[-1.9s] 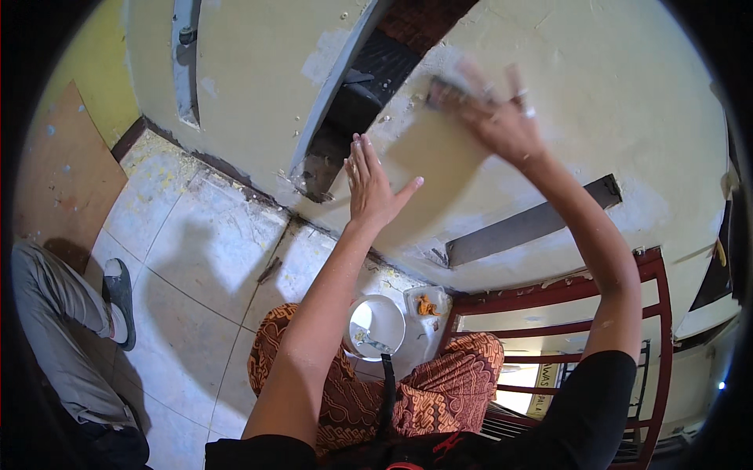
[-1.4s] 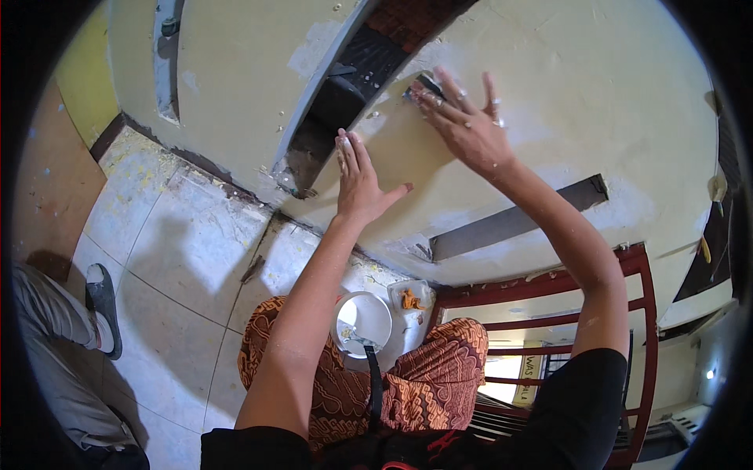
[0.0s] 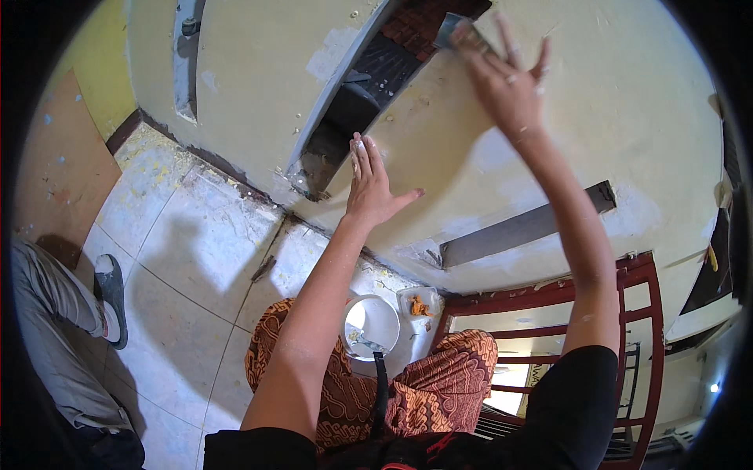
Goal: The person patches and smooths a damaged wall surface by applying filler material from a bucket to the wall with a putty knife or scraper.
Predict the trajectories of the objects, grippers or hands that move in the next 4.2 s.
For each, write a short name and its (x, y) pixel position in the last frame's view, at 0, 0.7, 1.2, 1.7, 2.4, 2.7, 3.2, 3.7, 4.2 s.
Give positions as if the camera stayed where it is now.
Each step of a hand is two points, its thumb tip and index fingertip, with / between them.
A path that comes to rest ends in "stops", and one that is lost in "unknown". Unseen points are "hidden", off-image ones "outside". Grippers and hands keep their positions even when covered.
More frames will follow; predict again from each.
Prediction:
folded blue-gray sandpaper: (456, 34) (436, 61) (461, 46) (436, 73) (400, 129) (404, 117) (403, 125) (393, 135) (381, 146)
left hand: (417, 193)/(362, 138) (414, 195)/(359, 140) (407, 200)/(357, 137) (398, 202)/(357, 135) (389, 197)/(354, 136) (371, 198)/(345, 133) (358, 204)/(331, 144) (364, 210)/(331, 148) (369, 213)/(341, 156)
right hand: (470, 75)/(447, 51) (454, 86)/(436, 65) (474, 79)/(452, 57) (460, 97)/(437, 77) (414, 156)/(394, 134) (416, 147)/(396, 122) (419, 152)/(397, 130) (408, 161)/(387, 141) (392, 175)/(376, 155)

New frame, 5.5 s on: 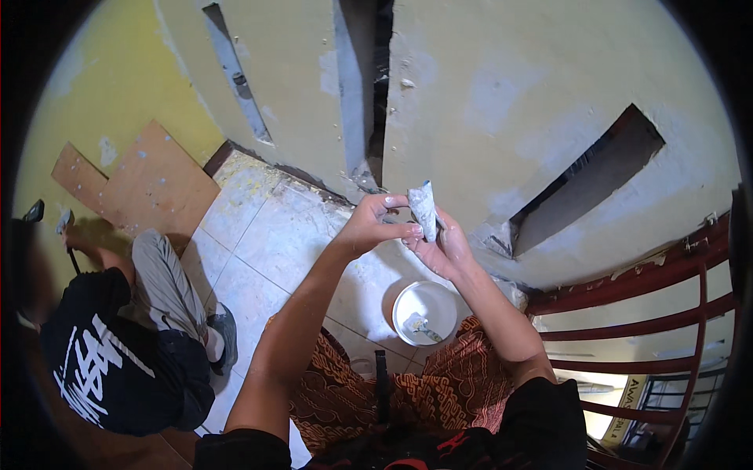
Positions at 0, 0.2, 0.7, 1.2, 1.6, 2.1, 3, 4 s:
folded blue-gray sandpaper: (424, 209) (446, 204) (424, 188) (401, 99) (402, 145) (400, 139) (340, 71) (347, 102)
left hand: (417, 231)/(423, 213) (438, 233)/(440, 210) (423, 202)/(425, 188) (410, 120)/(398, 94) (401, 162)/(402, 137) (395, 154)/(398, 132) (356, 83)/(338, 70) (363, 109)/(349, 99)
right hand: (433, 205)/(415, 202) (444, 206)/(432, 205) (433, 214)/(426, 215) (440, 94)/(452, 63) (442, 97)/(454, 66) (445, 97)/(455, 67) (453, 29)/outside (437, 37)/outside

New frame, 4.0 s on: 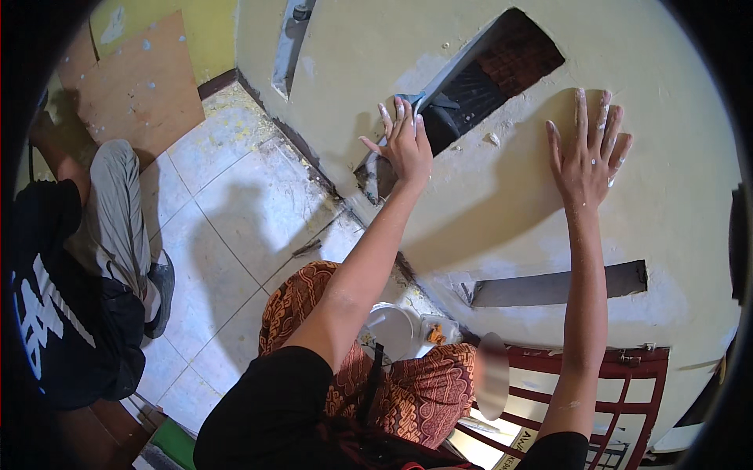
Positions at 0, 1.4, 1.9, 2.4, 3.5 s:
folded blue-gray sandpaper: (408, 106) (427, 65) (373, 102) (429, 64) (378, 173)
left hand: (420, 122)/(411, 103) (432, 90)/(421, 76) (401, 110)/(393, 97) (442, 85)/(429, 68) (368, 177)/(369, 173)
right hand: (549, 124)/(576, 91) (554, 127)/(576, 96) (546, 121)/(570, 88) (554, 126)/(576, 94) (468, 181)/(473, 136)

